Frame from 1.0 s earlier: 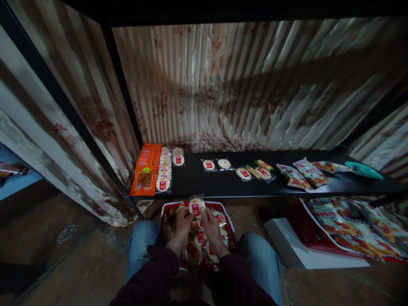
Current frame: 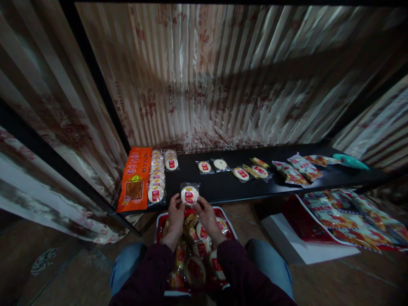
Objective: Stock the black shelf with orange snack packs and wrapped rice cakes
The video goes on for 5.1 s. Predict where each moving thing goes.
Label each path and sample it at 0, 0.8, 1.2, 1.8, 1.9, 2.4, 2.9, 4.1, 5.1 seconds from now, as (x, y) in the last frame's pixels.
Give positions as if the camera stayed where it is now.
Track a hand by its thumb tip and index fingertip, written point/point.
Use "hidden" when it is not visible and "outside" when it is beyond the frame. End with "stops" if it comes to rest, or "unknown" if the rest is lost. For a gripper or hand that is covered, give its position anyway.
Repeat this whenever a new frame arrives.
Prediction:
round white rice cake in clear wrapper with red label: (189, 196) (186, 181) (185, 175) (181, 172) (179, 171) (176, 168) (174, 167) stops
left hand: (185, 202)/(180, 195) (180, 187)/(179, 185) (179, 181)/(179, 178) (175, 181)/(175, 175) (175, 180)/(175, 173) (177, 178)/(175, 170) (175, 176)/(173, 169) (177, 171)/(175, 167) (177, 178)/(173, 167)
right hand: (193, 201)/(192, 196) (191, 188)/(190, 181) (189, 181)/(188, 176) (185, 178)/(186, 172) (184, 177)/(184, 171) (182, 173)/(182, 168) (179, 171)/(179, 167) (177, 168)/(176, 164) (178, 156)/(179, 154)

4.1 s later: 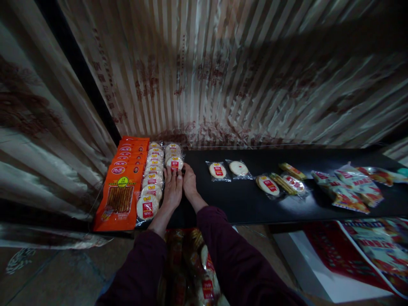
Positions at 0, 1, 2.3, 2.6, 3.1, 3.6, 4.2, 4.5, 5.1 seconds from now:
left hand: (180, 176)/(178, 168) (180, 185)/(176, 168) (177, 186)/(180, 172) (173, 193)/(174, 180) (159, 209)/(154, 189) (161, 207)/(157, 186) (177, 187)/(179, 172) stops
right hand: (181, 170)/(180, 163) (183, 153)/(184, 150) (186, 171)/(187, 166) (182, 176)/(179, 171) (168, 179)/(163, 175) (170, 180)/(166, 175) (187, 166)/(187, 161) (186, 156)/(184, 154) (184, 150)/(182, 148)

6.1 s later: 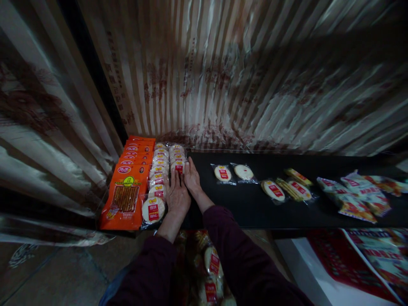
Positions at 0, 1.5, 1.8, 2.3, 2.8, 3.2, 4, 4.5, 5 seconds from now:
left hand: (185, 187)/(182, 175) (169, 200)/(165, 183) (163, 212)/(160, 191) (163, 209)/(160, 189) (169, 211)/(168, 192) (198, 251)/(204, 231) (196, 299)/(194, 271) outside/(189, 283) outside/(193, 298)
right hand: (187, 163)/(188, 158) (180, 181)/(176, 175) (172, 183)/(168, 177) (168, 184)/(166, 177) (177, 203)/(174, 191) (207, 249)/(202, 227) (205, 297)/(201, 270) outside/(215, 277) outside/(214, 281)

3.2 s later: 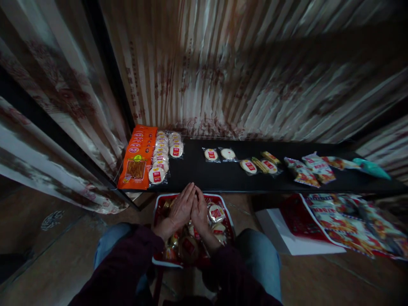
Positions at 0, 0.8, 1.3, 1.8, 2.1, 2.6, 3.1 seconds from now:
left hand: (190, 200)/(195, 189) (189, 234)/(188, 220) (188, 242)/(184, 225) (191, 254)/(187, 233) (186, 246)/(182, 229) (182, 243)/(182, 228) (184, 240)/(183, 226)
right hand: (195, 196)/(194, 186) (195, 233)/(193, 219) (204, 235)/(202, 220) (200, 237)/(202, 225) (193, 243)/(193, 227) (190, 246)/(187, 231) (196, 242)/(193, 229)

